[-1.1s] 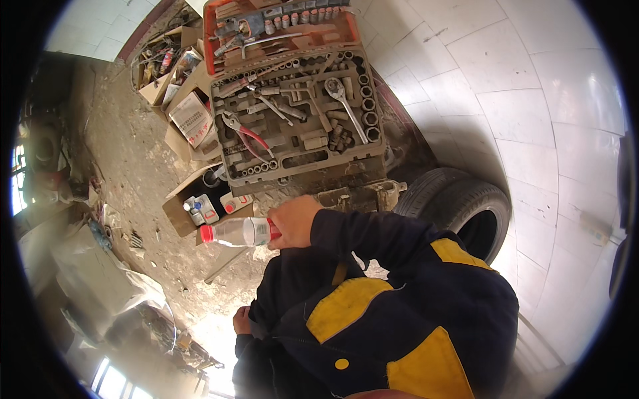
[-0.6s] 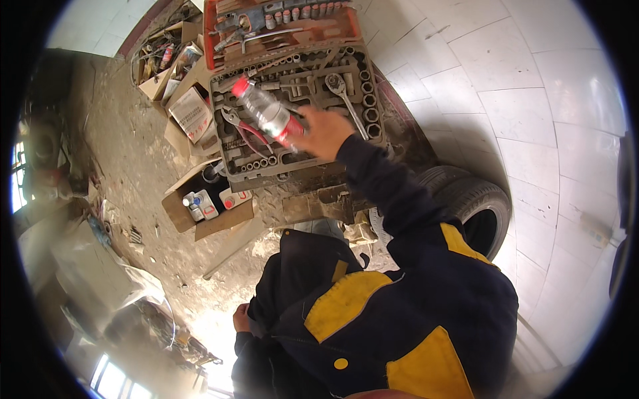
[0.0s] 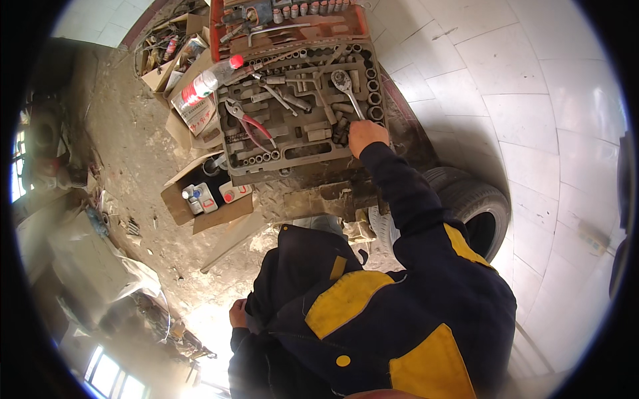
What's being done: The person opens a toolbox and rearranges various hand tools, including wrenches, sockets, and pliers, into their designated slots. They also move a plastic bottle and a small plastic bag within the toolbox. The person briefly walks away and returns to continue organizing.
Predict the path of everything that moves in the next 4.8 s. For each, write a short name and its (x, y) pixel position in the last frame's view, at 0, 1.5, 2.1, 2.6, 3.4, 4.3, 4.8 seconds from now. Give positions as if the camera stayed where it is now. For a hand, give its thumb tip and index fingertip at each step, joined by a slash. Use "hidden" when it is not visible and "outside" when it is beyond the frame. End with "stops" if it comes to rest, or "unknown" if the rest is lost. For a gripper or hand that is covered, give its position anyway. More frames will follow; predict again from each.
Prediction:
right hand: (353, 137)/(359, 136) (347, 118)/(344, 116) (357, 142)/(358, 139) (350, 140)/(355, 128) (350, 131)/(353, 116) (355, 112)/(361, 120) (363, 108)/(369, 119)

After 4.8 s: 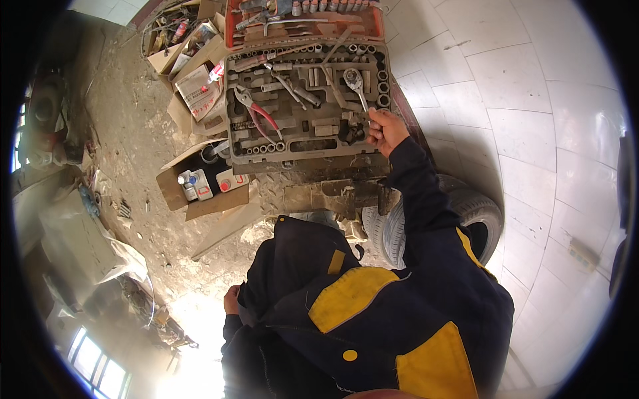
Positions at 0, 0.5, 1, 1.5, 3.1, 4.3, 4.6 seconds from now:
chrome deep socket: hidden hidden (377, 104) (365, 120) (369, 110) (369, 113) (371, 115)
steel socket: (371, 122) (361, 114) (351, 108) stops
right hand: (372, 108)/(377, 119) (373, 103)/(380, 111) (367, 104)/(370, 101) (364, 115)/(358, 112) (378, 107)/(373, 99) (376, 108)/(371, 102) (377, 109)/(372, 104)

